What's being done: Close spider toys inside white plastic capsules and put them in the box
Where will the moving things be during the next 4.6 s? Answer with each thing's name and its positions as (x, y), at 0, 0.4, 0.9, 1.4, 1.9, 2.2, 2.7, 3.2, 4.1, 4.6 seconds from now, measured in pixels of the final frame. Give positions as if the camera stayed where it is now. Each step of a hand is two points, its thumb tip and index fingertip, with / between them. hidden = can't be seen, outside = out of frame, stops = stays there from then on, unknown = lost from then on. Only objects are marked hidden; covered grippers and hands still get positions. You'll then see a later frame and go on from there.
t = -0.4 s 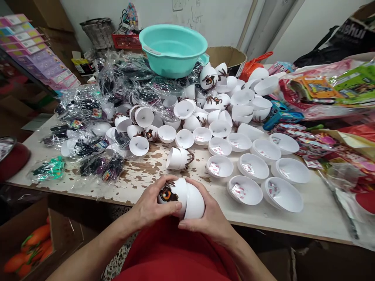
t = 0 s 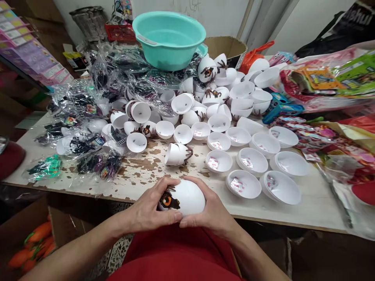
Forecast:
white egg capsule with brown print: (183, 198) (189, 198) (185, 196) (186, 189) (190, 197) (192, 199) (188, 209) (190, 205) (194, 204) (195, 187)
left hand: (180, 213)/(179, 184) (181, 182)/(182, 181) (171, 180)/(180, 188) (173, 175)/(177, 176) (185, 228)/(183, 199) (178, 199)/(176, 171) (174, 231)/(170, 187) (179, 223)/(179, 183) (188, 197)/(179, 182) (194, 200)/(188, 166)
right hand: (176, 223)/(183, 177) (185, 222)/(194, 180) (189, 181)/(189, 178) (207, 171)/(194, 164) (197, 198)/(189, 175) (183, 228)/(202, 187) (197, 224)/(192, 185) (203, 216)/(192, 178) (198, 238)/(199, 182) (206, 187)/(199, 173)

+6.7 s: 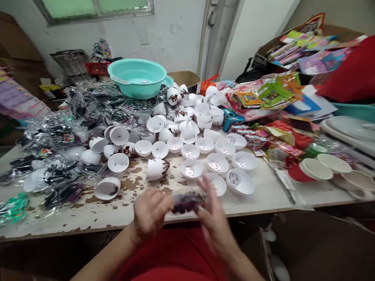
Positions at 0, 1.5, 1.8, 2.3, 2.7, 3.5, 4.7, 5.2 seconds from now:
plain white capsule half: (216, 185) (216, 185) (211, 209) hidden hidden (185, 200) hidden (180, 209)
white capsule half with brown claw print: (161, 169) (161, 169) (161, 169) (161, 169) (161, 169) hidden (168, 207) (163, 208)
bagged dark spider toy: (187, 202) (220, 175) (216, 199) (205, 198) (194, 196) (190, 198) hidden (177, 205)
left hand: (167, 201)/(174, 202) (222, 171)/(222, 172) (218, 188)/(219, 189) (209, 207)/(215, 205) (202, 216)/(201, 183) unknown
right hand: (203, 204)/(207, 182) (229, 205)/(238, 197) (202, 208)/(214, 187) (191, 208)/(191, 190) (184, 204)/(187, 188) (180, 204)/(187, 188) (167, 210)/(167, 195) (170, 234)/(171, 193)

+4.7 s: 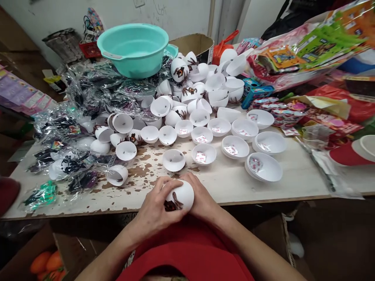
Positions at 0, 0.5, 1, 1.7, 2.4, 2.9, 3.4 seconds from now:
plain white capsule half: hidden (192, 196) (196, 195) (199, 197) (199, 198) (202, 202) (202, 200)
white capsule half with brown claw print: (179, 197) (174, 197) (173, 194) (177, 197) (177, 199) (179, 206) (180, 204)
left hand: (180, 203)/(181, 183) (179, 205)/(175, 184) (178, 195)/(175, 179) (181, 207)/(181, 185) (181, 204)/(182, 184) (180, 193)/(178, 182) (183, 186)/(182, 181)
right hand: (178, 199)/(178, 183) (182, 223)/(181, 181) (184, 214)/(183, 178) (184, 224)/(184, 177) (184, 221)/(181, 179) (192, 230)/(186, 185) (187, 218)/(192, 185)

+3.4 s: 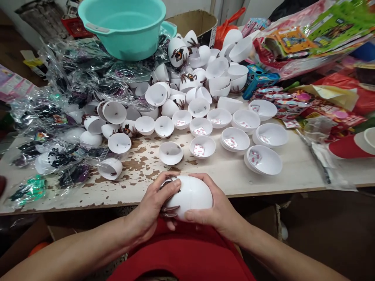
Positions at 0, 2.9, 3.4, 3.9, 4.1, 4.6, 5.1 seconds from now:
plain white capsule half: (202, 198) (312, 269) hidden hidden hidden hidden hidden
white capsule half with brown claw print: (177, 198) (305, 250) hidden hidden hidden hidden hidden
bagged black and purple spider toy: (74, 176) hidden (189, 198) (187, 203) (187, 196) (191, 200) (194, 184)
right hand: (184, 215)/(190, 179) (347, 269)/(329, 261) unknown

